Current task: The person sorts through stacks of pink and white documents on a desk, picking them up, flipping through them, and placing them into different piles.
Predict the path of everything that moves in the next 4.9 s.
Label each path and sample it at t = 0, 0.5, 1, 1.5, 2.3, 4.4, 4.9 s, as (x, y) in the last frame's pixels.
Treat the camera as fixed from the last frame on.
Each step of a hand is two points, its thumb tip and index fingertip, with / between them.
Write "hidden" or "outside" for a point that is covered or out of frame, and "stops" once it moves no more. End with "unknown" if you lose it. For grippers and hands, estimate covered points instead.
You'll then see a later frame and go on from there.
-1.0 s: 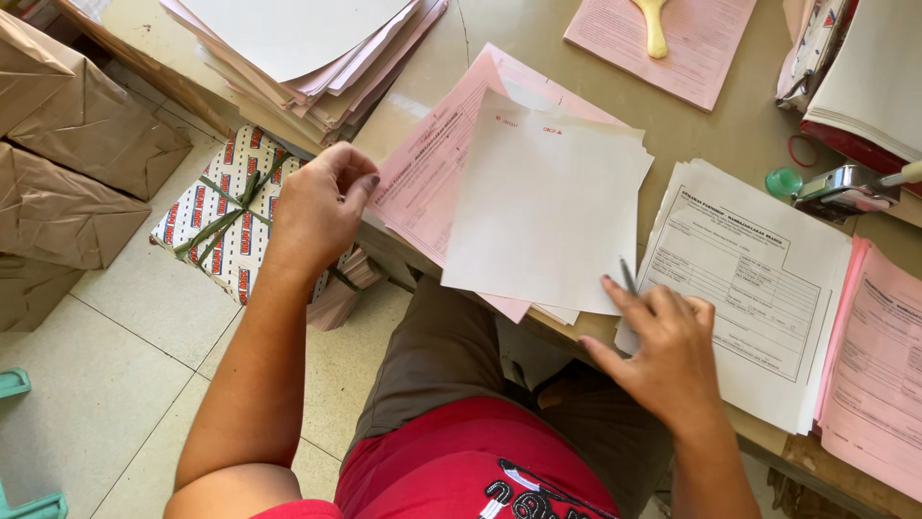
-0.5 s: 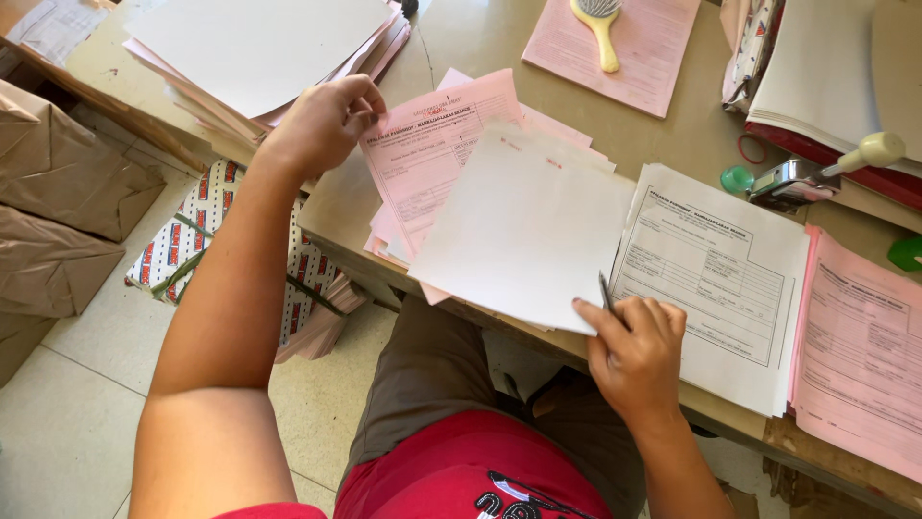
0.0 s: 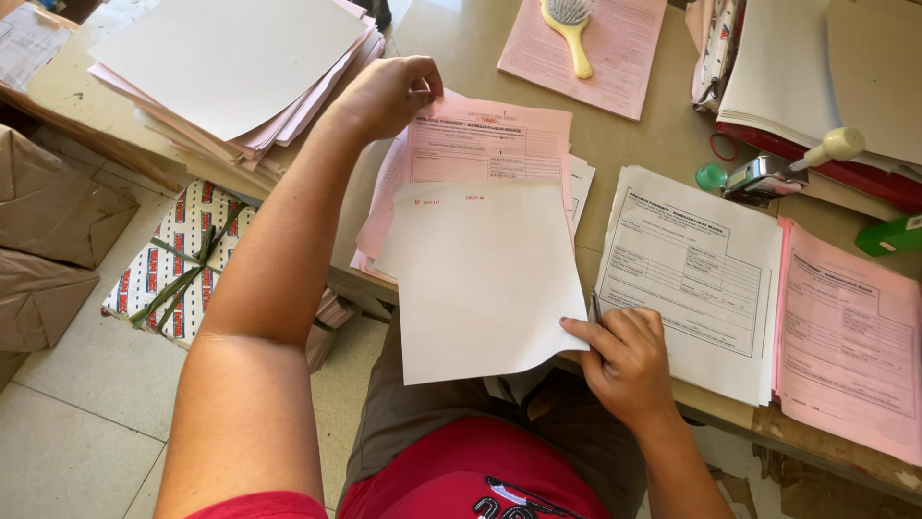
white sheet with red stamp marks: (487, 280) (484, 263) (524, 234) (524, 234) (569, 221) hidden hidden
pink printed form with red stamp marks: (486, 159) (497, 152) (481, 126) (481, 126) (481, 126) hidden hidden
slim gray pen-like tool: (596, 308) (597, 294) (597, 296) (712, 204) (603, 145) hidden hidden
left hand: (427, 94)/(435, 101) (458, 126)/(470, 118) (513, 265)/(530, 258) (540, 270)/(555, 246) (633, 232)/(644, 187) unknown
right hand: (603, 338)/(565, 324) (588, 317)/(565, 305) (584, 322)/(575, 310) (685, 244)/(671, 222) (667, 137)/(668, 145) outside outside

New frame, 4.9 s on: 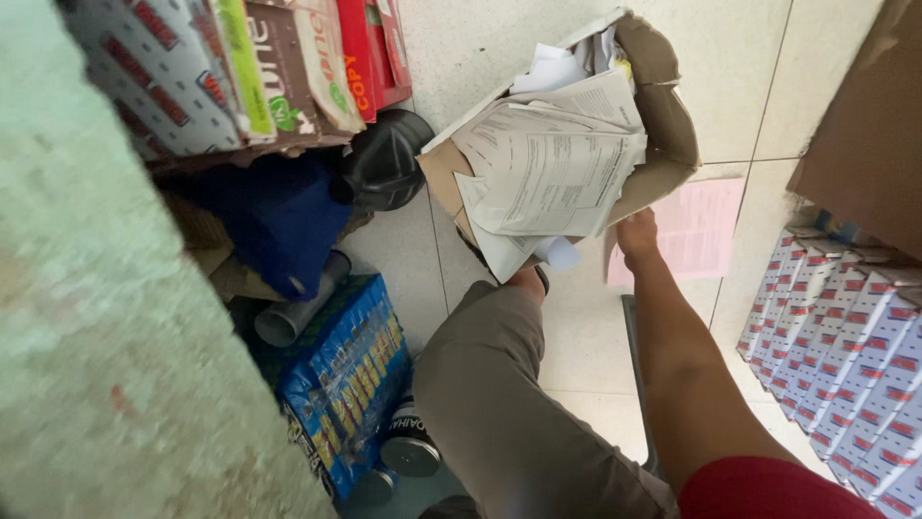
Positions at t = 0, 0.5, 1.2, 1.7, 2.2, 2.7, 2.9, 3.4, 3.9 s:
pink printed form with purple smudge: (680, 231) (531, 271) outside outside outside outside outside (511, 185) (489, 181)
right hand: (616, 223)/(633, 201) (540, 421)/(519, 334) outside outside/(579, 506) outside outside outside (556, 215)/(556, 232) (497, 227)/(480, 179)

